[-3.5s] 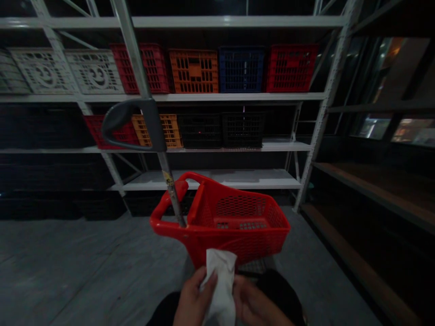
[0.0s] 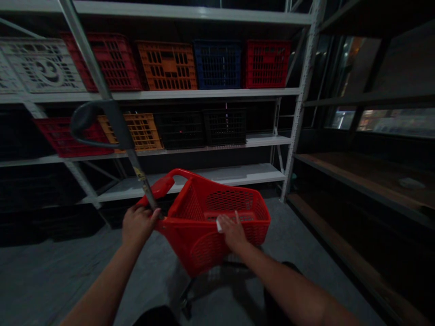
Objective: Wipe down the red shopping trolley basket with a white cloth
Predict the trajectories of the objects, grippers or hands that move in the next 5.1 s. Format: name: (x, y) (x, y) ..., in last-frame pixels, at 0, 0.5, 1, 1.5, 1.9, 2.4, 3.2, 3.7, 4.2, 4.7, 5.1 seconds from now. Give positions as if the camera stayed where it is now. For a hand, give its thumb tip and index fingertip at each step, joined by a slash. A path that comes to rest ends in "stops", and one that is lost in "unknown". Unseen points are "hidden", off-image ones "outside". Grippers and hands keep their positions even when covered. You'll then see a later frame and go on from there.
red shopping trolley: hidden (206, 218) (196, 217) (196, 217) (196, 216) (193, 222) (186, 231) (189, 230) (190, 232) (193, 231) (196, 228)
white cloth: (221, 224) (244, 228) (234, 231) (218, 253) (223, 245) (239, 228) (227, 231) (223, 237) (218, 229) (214, 266) (222, 212)
right hand: (226, 228)/(217, 218) (248, 230)/(242, 221) (241, 236)/(230, 229) (224, 259)/(216, 245) (229, 250)/(222, 238) (251, 236)/(237, 227) (228, 233)/(223, 235) (227, 247)/(218, 241) (219, 229)/(213, 225) (216, 269)/(210, 262) (225, 213)/(218, 210)

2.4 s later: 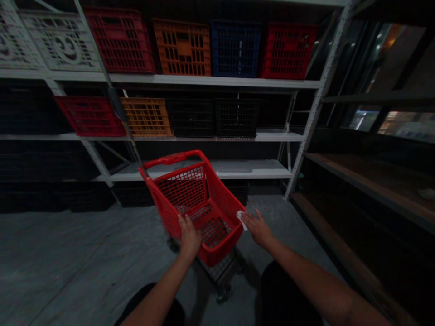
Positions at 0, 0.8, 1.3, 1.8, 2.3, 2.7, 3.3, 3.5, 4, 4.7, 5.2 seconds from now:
red shopping trolley: (197, 208) (190, 216) (193, 216) (194, 217) (197, 217) (200, 215) (201, 214) (200, 214) (200, 214) (189, 218) (191, 216)
white cloth: (241, 219) (229, 220) (225, 225) (221, 217) (216, 251) (226, 202) (219, 225) (214, 244) (216, 226) (203, 223) (208, 220)
left hand: (197, 230)/(186, 214) (220, 241)/(213, 248) (215, 248)/(208, 258) (205, 257)/(196, 266) (199, 262)/(190, 268) (199, 258)/(190, 265) (198, 258)/(188, 263) (198, 259)/(189, 263) (195, 260)/(187, 262) (167, 259)/(164, 267) (209, 238)/(205, 239)
right hand: (253, 227)/(239, 218) (231, 222)/(226, 224) (229, 235)/(221, 229) (222, 218)/(216, 213) (217, 253)/(212, 247) (229, 203)/(223, 199) (217, 235)/(212, 235) (214, 258)/(207, 256) (218, 229)/(211, 228) (204, 225)/(200, 227) (207, 221)/(205, 220)

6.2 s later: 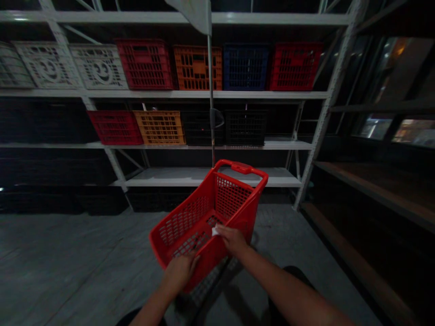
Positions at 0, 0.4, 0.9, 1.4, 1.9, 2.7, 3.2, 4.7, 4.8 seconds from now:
red shopping trolley: (209, 226) (210, 227) (210, 228) (208, 227) (207, 224) (203, 226) (204, 226) (194, 217) (194, 216)
white cloth: (216, 230) (258, 194) (241, 208) (273, 186) (247, 204) (262, 213) (265, 210) (235, 183) (234, 183)
left hand: (197, 255)/(194, 259) (186, 257)/(184, 262) (176, 255)/(175, 259) (197, 227)/(190, 236) (223, 219)/(216, 228) (222, 224)/(213, 233) (222, 224)/(213, 232) (236, 232)/(230, 228) (236, 231)/(229, 229)
right hand: (224, 235)/(215, 228) (262, 202)/(256, 192) (249, 216)/(240, 206) (276, 187)/(272, 184) (248, 211)/(243, 209) (261, 219)/(258, 220) (265, 214)/(262, 212) (239, 184)/(232, 184) (237, 185)/(230, 185)

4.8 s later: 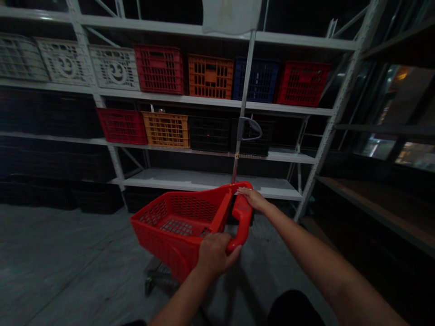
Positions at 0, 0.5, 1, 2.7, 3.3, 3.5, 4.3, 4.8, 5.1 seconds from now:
red shopping trolley: (195, 226) (194, 225) (192, 226) (197, 222) (204, 218) (205, 218) (205, 227) (200, 227) (198, 229)
white cloth: (237, 193) (234, 197) (227, 215) (227, 225) (239, 217) (230, 221) (234, 208) (234, 207) (218, 212)
left hand: (237, 246)/(230, 243) (238, 245)/(226, 243) (235, 246)/(222, 244) (219, 255)/(203, 227) (223, 221)/(218, 214) (231, 226)/(217, 229) (201, 233)/(188, 238) (193, 230)/(181, 238) (186, 229)/(176, 231)
right hand: (240, 195)/(233, 195) (235, 196)/(231, 198) (227, 214)/(225, 217) (235, 243)/(221, 241) (237, 232)/(237, 216) (223, 239)/(230, 223) (234, 224)/(230, 209) (238, 208)/(231, 204) (219, 212)/(216, 217)

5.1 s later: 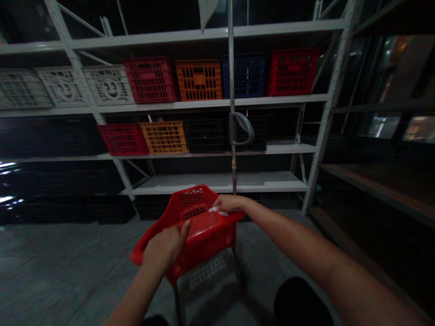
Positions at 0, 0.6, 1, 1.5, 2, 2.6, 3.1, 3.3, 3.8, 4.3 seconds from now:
white cloth: (217, 210) (223, 210) (227, 210) (232, 210) (242, 206) (250, 200) (252, 202) (251, 207) (241, 211) (255, 200)
left hand: (186, 229)/(179, 233) (181, 230)/(174, 238) (185, 226)/(177, 239) (189, 221)/(180, 236) (196, 222)/(185, 233) (201, 223)/(189, 233) (205, 220)/(192, 230) (213, 219)/(200, 228) (217, 219)/(204, 228) (198, 228)/(188, 233)

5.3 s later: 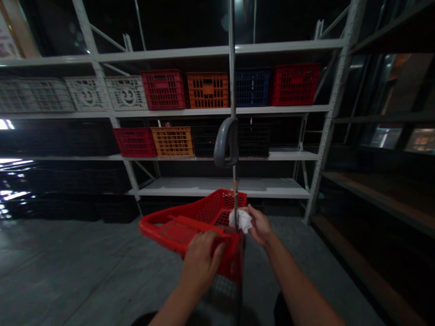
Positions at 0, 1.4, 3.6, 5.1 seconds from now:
red shopping trolley: (207, 231) (224, 235) (230, 233) (232, 231)
white cloth: (241, 220) (213, 190) (201, 214) (230, 229)
left hand: (218, 243)/(216, 239) (196, 231)/(198, 232) (196, 236)/(186, 244) (195, 220)/(184, 228)
right hand: (244, 210)/(236, 211) (198, 196)/(208, 200) (201, 218)/(198, 217) (232, 235)/(225, 227)

